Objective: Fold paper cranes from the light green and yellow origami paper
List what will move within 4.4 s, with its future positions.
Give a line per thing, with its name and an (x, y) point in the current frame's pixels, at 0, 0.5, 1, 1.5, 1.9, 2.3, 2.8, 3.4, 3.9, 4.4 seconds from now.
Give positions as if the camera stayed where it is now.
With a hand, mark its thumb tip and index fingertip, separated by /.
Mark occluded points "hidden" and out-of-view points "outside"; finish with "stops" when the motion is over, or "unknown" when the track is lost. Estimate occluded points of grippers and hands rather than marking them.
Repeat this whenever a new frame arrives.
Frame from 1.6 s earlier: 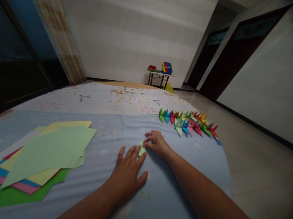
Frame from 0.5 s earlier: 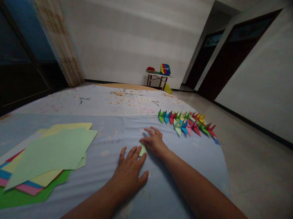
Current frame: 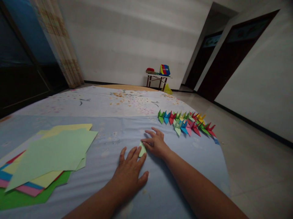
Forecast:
light green folded paper crane: (142, 149) (142, 150) (142, 148) (142, 146) (144, 144) (142, 145) (142, 148) (143, 141) (144, 142) (141, 140)
left hand: (149, 172)/(147, 156) (149, 174)/(147, 158) (147, 176)/(145, 158) (139, 157)/(140, 150) (137, 153)/(138, 147) (139, 156)/(141, 151) (138, 158)/(139, 147) (139, 150)/(138, 141) (142, 146)/(144, 144) (143, 146)/(143, 144)
right hand: (144, 144)/(141, 142) (142, 145)/(139, 142) (142, 153)/(140, 143) (146, 151)/(145, 138) (146, 145)/(146, 145) (143, 149)/(142, 148) (146, 155)/(143, 154) (143, 149)/(143, 135) (147, 147)/(143, 138) (143, 143)/(145, 143)

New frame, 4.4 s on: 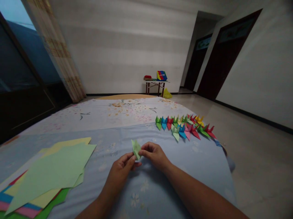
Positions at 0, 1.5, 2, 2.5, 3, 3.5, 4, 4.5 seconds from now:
light green folded paper crane: (136, 150) (135, 140) (134, 139) (134, 139) (134, 139) (137, 139) stops
left hand: (138, 156)/(139, 154) (135, 146)/(136, 143) (135, 145)/(137, 143) (135, 145)/(137, 146) (135, 145)/(136, 145) (137, 148)/(137, 145) (134, 144)/(134, 140) (136, 144)/(135, 144)
right hand: (139, 152)/(142, 152) (141, 143)/(140, 142) (139, 144)/(137, 141) (135, 147)/(137, 142) (137, 145)/(137, 141) (139, 141)/(139, 140) (138, 143)/(138, 143) (138, 144)/(136, 145)

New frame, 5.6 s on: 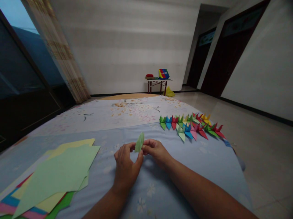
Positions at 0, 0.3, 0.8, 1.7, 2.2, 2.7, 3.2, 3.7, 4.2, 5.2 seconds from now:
light green folded paper crane: (140, 144) (140, 143) (142, 152) (143, 155) (143, 156) (144, 158) (143, 156) stops
left hand: (141, 151)/(137, 147) (137, 148)/(137, 149) (140, 153)/(138, 150) (148, 173)/(146, 162) (148, 174)/(147, 162) (149, 177)/(147, 164) (148, 176)/(147, 163) (144, 181)/(146, 165) (139, 164)/(140, 160) (140, 162)/(141, 160)
right hand: (141, 147)/(142, 147) (141, 149)/(142, 148) (145, 153)/(146, 156) (144, 155)/(146, 154) (143, 146)/(146, 146) (139, 151)/(145, 146) (143, 156)/(150, 151) (146, 163)/(150, 153) (145, 159)/(147, 152) (147, 162)/(146, 161)

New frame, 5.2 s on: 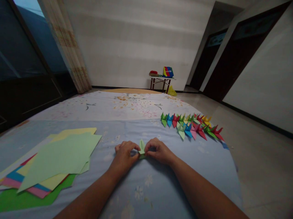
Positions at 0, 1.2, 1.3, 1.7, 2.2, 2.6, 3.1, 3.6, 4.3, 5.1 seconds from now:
light green folded paper crane: (142, 149) (143, 155) (143, 155) (143, 155) (143, 153) (142, 150) (143, 155) (138, 148) (143, 148) (144, 150)
left hand: (139, 154)/(140, 152) (137, 161)/(144, 160) (136, 162)/(143, 160) (135, 163)/(142, 159) (137, 160)/(142, 161) (136, 153)/(141, 152) (139, 157)/(143, 157) (143, 150)/(144, 143) (144, 148)/(140, 139) (142, 152)/(143, 154)
right hand: (146, 155)/(146, 153) (148, 158)/(142, 157) (148, 158)/(142, 157) (150, 157)/(145, 158) (149, 157)/(145, 157) (147, 149)/(148, 150) (146, 156)/(146, 151) (147, 154)/(139, 145) (145, 147)/(143, 145) (144, 149)/(144, 143)

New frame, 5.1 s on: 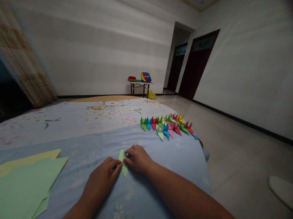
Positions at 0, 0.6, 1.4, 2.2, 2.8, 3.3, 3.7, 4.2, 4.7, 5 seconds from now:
left hand: (121, 166)/(122, 167) (120, 167)/(119, 167) (120, 168)/(122, 166) (120, 171)/(125, 168) (120, 169)/(124, 166) (121, 171)/(126, 170) (122, 172)/(126, 170) (120, 176)/(126, 170) stops
right hand: (124, 161)/(123, 154) (126, 160)/(122, 153) (127, 167)/(123, 168) (129, 165)/(124, 167) (130, 164)/(125, 166) (130, 165)/(125, 168) (129, 161)/(128, 160) (128, 163)/(127, 162) (131, 166)/(126, 166) (131, 165)/(126, 165)

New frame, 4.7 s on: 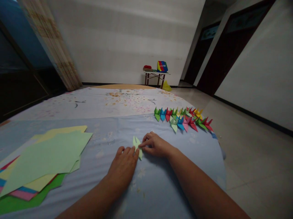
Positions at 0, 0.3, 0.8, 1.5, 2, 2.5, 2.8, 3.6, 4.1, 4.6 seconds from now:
light green folded paper crane: (137, 147) (138, 147) (137, 147) (137, 148) (137, 148) (136, 148) (132, 147) stops
left hand: (133, 158)/(140, 152) (133, 156)/(140, 151) (129, 160)/(140, 153) (126, 164)/(140, 155) (127, 165)/(142, 159) (124, 159)/(136, 159) (125, 151)/(132, 152) (126, 152)/(133, 152) (129, 148)/(133, 145) (131, 148)/(135, 147)
right hand: (143, 150)/(138, 148) (144, 149)/(139, 148) (143, 149)/(138, 148) (145, 151)/(140, 150) (144, 151)/(141, 152) (143, 148)/(140, 148) (144, 144)/(140, 141) (138, 153)/(132, 148) (139, 147)/(134, 141) (141, 139)/(138, 137)

